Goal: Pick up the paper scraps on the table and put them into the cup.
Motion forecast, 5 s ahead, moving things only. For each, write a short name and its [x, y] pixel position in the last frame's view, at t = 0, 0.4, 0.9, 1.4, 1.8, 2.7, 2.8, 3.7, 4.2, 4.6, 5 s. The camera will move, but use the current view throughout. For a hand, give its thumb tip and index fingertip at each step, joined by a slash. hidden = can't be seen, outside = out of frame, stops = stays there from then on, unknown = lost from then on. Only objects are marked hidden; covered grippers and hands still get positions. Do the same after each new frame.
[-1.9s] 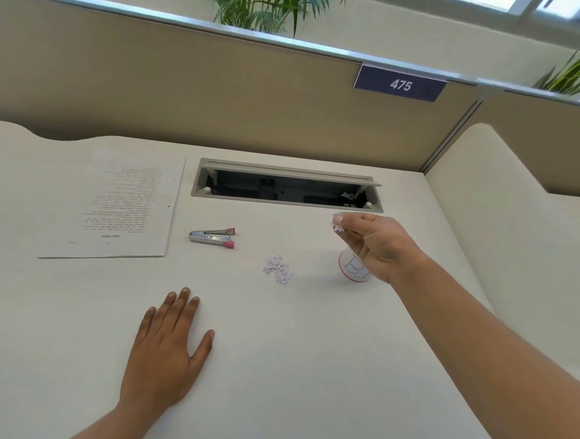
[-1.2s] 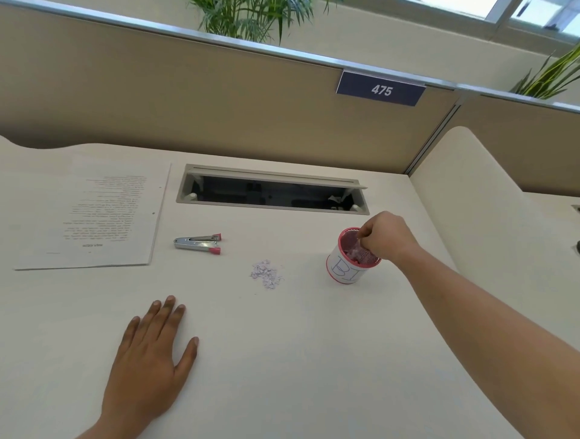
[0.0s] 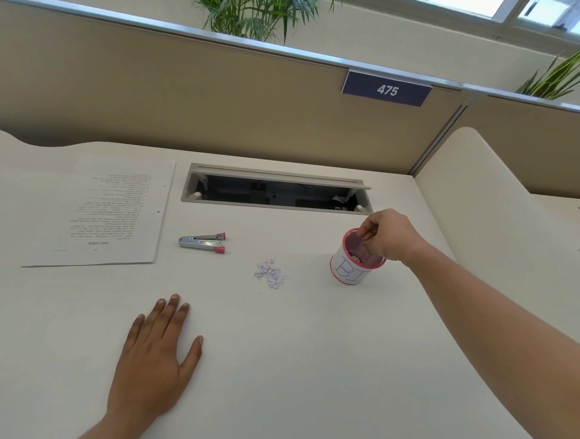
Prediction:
pinch of white paper scraps: [269, 274] [269, 274] [270, 278] [272, 282] [271, 280] [266, 285] [268, 281] [366, 223] [360, 251] hidden hidden
right hand: [376, 243]/[360, 239] [315, 244]/[303, 241] [257, 268]/[261, 264] [274, 271]/[269, 269] [254, 290]/[263, 266] [272, 286]/[268, 284] [272, 282]/[270, 280] [363, 221]/[365, 218] [370, 242]/[359, 240] [372, 244]/[358, 243] [366, 233]/[351, 237]

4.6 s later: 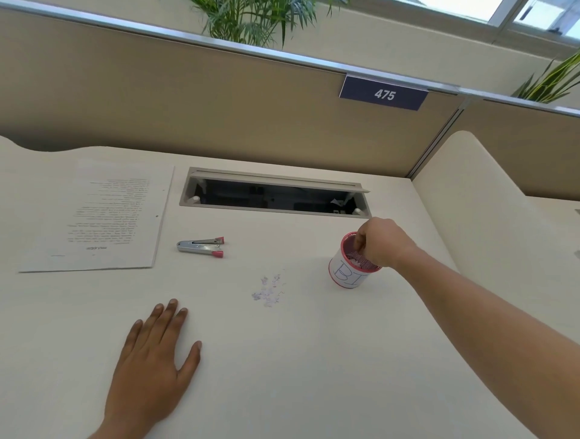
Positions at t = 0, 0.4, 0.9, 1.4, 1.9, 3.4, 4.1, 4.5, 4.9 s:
pinch of white paper scraps: [267, 291] [267, 291] [267, 291] [259, 295] hidden [272, 299] [268, 300] [265, 300] [300, 265]
right hand: [370, 248]/[356, 247] [364, 237]/[349, 241] [306, 261]/[286, 254] [284, 294]/[268, 290] [253, 307]/[259, 298] [267, 304]/[265, 285] [278, 305]/[268, 306] [270, 302]/[269, 300] [297, 266]/[298, 262]

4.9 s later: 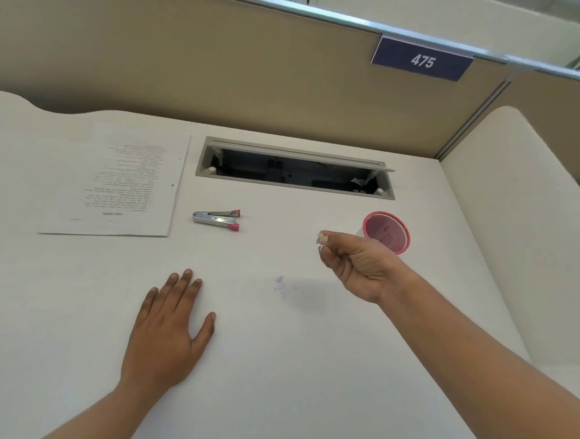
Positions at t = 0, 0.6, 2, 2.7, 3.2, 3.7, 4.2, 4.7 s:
pinch of white paper scraps: [322, 241] [382, 236] hidden hidden hidden hidden hidden hidden
right hand: [319, 242]/[320, 237] [389, 230]/[382, 230] [288, 323]/[272, 311] [299, 269]/[292, 245] [316, 288]/[296, 265] [297, 291]/[287, 283] [294, 294]/[283, 294] [285, 296]/[281, 294]

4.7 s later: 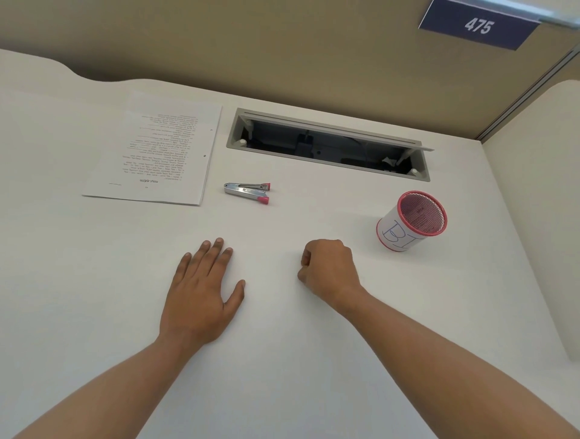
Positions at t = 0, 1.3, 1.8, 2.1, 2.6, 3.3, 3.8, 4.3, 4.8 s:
tiny white paper scraps: hidden [308, 272] [308, 272] hidden hidden hidden [331, 262] [425, 201] hidden
right hand: [313, 271]/[308, 268] [429, 211]/[416, 209] [346, 244]/[329, 243] [324, 264]/[300, 258] [312, 278]/[308, 267] [324, 274]/[317, 274] [329, 260]/[332, 257] [429, 205]/[427, 202] [441, 209]/[419, 208]

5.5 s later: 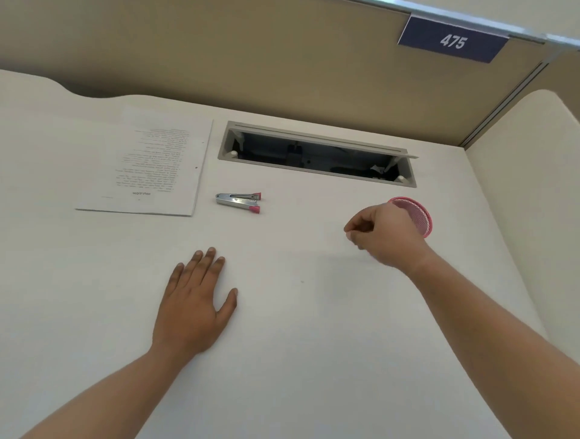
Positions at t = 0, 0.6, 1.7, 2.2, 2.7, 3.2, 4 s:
right hand: [353, 232]/[348, 233] [308, 280]/[310, 285] [408, 213]/[415, 216] [371, 221]/[362, 225] [307, 281]/[311, 286] [318, 275]/[327, 280] [408, 210]/[409, 213]

